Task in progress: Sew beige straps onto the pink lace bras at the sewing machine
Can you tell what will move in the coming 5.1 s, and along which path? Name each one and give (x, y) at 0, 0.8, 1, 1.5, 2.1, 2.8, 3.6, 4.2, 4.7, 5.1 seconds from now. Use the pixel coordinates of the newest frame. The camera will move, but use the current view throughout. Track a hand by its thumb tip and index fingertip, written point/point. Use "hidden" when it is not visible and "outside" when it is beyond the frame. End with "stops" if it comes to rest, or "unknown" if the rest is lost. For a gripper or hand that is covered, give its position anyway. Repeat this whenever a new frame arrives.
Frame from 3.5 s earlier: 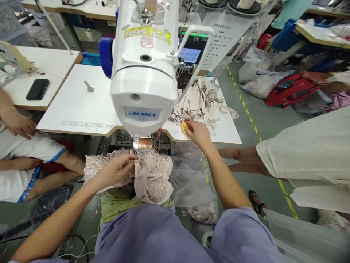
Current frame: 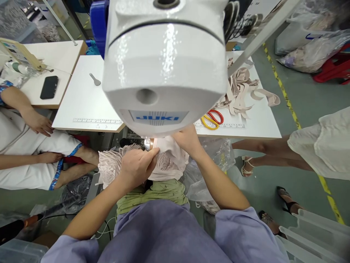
pink lace bra: (167, 157) (161, 169) (161, 172) (164, 172) (170, 173) (176, 184) (163, 192) (162, 199) (161, 199) (160, 195)
beige strap: hidden (175, 155) (175, 183) (173, 189) hidden hidden hidden hidden hidden hidden
beige strap: hidden hidden hidden hidden hidden (268, 87) (256, 108) (180, 164) (160, 174) (174, 165)
left hand: (155, 155)/(157, 150) (157, 178)/(155, 161) (161, 182)/(161, 178) (159, 188)/(157, 188) (151, 168)/(148, 157) (171, 181)/(162, 187) (155, 175)/(151, 181) (164, 191)/(154, 197) (165, 185)/(152, 192) (163, 183)/(150, 189)
right hand: (166, 124)/(165, 125) (169, 165)/(167, 165) (166, 195)/(163, 196) (174, 193)/(166, 193) (182, 190)/(188, 192) (278, 97)/(273, 96) (254, 119)/(254, 120) (180, 161)/(182, 157) (160, 173)/(155, 181) (169, 175)/(167, 174)

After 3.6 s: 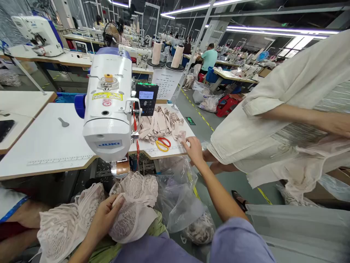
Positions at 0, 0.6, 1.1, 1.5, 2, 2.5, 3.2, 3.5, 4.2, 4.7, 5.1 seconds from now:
red and yellow scissors: (161, 143) (161, 143) (161, 143) (161, 143) (161, 143) (161, 143) (161, 143) (161, 143) (162, 149) (153, 203) (146, 205)
pink lace bra: (131, 216) (130, 221) (130, 223) (128, 217) (130, 210) (127, 199) (122, 195) (127, 196) (126, 207) (126, 209) (125, 211)
beige strap: (182, 137) (143, 183) (129, 198) (138, 185) (133, 194) (131, 168) (125, 172) hidden hidden hidden hidden
left hand: (123, 198)/(120, 209) (131, 211)/(123, 224) (132, 206)/(121, 219) (130, 205)/(119, 216) (131, 213)/(127, 219) (120, 189)/(127, 182) (118, 179)/(125, 174) (116, 192)/(115, 177) (122, 192)/(124, 199) (124, 197)/(125, 203) (123, 199)/(126, 203)
right hand: (183, 144)/(184, 144) (142, 180)/(145, 177) (128, 197)/(125, 209) (134, 193)/(134, 195) (126, 201)/(125, 204) (133, 162)/(131, 164) unknown

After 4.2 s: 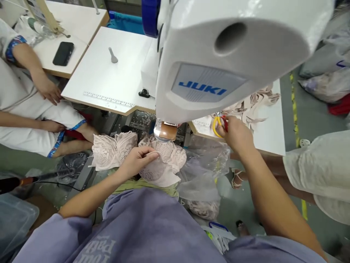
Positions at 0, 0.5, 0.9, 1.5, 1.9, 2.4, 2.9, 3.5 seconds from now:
red and yellow scissors: (219, 123) (187, 179) (176, 177) (181, 177) (222, 143) (230, 124) stops
pink lace bra: (160, 168) (159, 170) (157, 171) (159, 172) (160, 170) (169, 170) (162, 170) (164, 171)
beige strap: hidden hidden hidden hidden hidden (238, 102) (197, 155) (170, 152)
left hand: (159, 153)/(158, 159) (161, 159)/(159, 164) (159, 161)/(160, 165) (160, 159)/(158, 165) (161, 157)/(156, 163) (168, 156)/(159, 163) (164, 157)/(155, 163) (164, 163)/(159, 166)
right hand: (220, 127)/(225, 120) (192, 187)/(187, 170) (182, 183)/(176, 170) (186, 180)/(180, 170) (219, 146)/(220, 140) (236, 99)/(238, 106) (199, 152)/(195, 148) (166, 160)/(160, 158)

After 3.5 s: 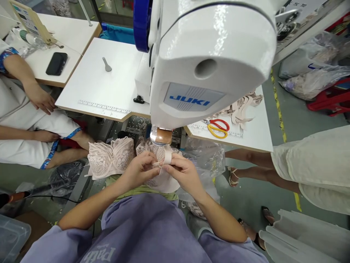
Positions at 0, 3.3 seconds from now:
pink lace bra: (163, 175) (163, 153)
left hand: (162, 167)/(157, 171) (151, 140)/(155, 138)
right hand: (163, 165)/(158, 163) (167, 116)/(172, 123)

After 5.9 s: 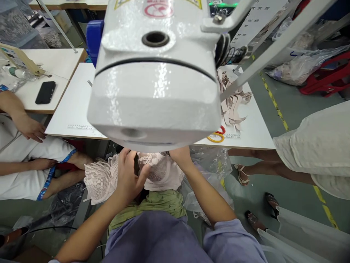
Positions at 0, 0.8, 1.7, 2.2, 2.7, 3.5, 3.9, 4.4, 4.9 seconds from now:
pink lace bra: (160, 169) (156, 167) (167, 185) (153, 194) (150, 199) (156, 197) (153, 192) (146, 188) (143, 189)
beige strap: hidden hidden (166, 157) (140, 188) (70, 165) (131, 174) (162, 179) (151, 185) (165, 180)
left hand: (148, 164)/(142, 151) (153, 161)/(139, 153) (147, 182)/(145, 172) (126, 168)/(133, 177) (16, 140)/(22, 148) (152, 193)/(148, 200) (156, 209)/(159, 198) (145, 192)/(145, 201) (141, 190)/(144, 194)
right hand: (164, 135)/(163, 131) (161, 153)/(165, 150) (169, 172)/(164, 169) (155, 197)/(152, 194) (175, 202)/(172, 203) (154, 191)/(152, 191) (162, 180)/(161, 181) (150, 197)/(151, 189) (164, 187)/(165, 186)

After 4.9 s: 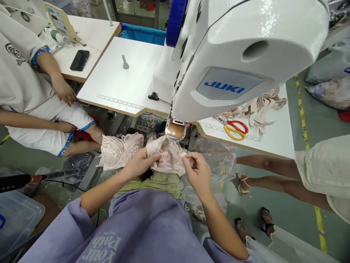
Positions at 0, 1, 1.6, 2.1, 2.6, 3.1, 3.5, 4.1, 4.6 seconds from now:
pink lace bra: (164, 156) (164, 152) (165, 149) (166, 150) (169, 152) (169, 150) (169, 151) (165, 130) (165, 130)
beige strap: (183, 155) (174, 160) (174, 159) (177, 159) (177, 159) (177, 154) hidden hidden hidden
left hand: (164, 155)/(163, 161) (170, 162)/(165, 167) (169, 157)/(163, 161) (172, 159)/(166, 163) unknown
right hand: (182, 160)/(181, 160) (173, 163)/(173, 165) (175, 161)/(173, 161) (179, 163)/(181, 161) (175, 162)/(175, 163) (175, 157)/(172, 156) (182, 149)/(178, 148) (186, 130)/(190, 136) (184, 129)/(180, 129)

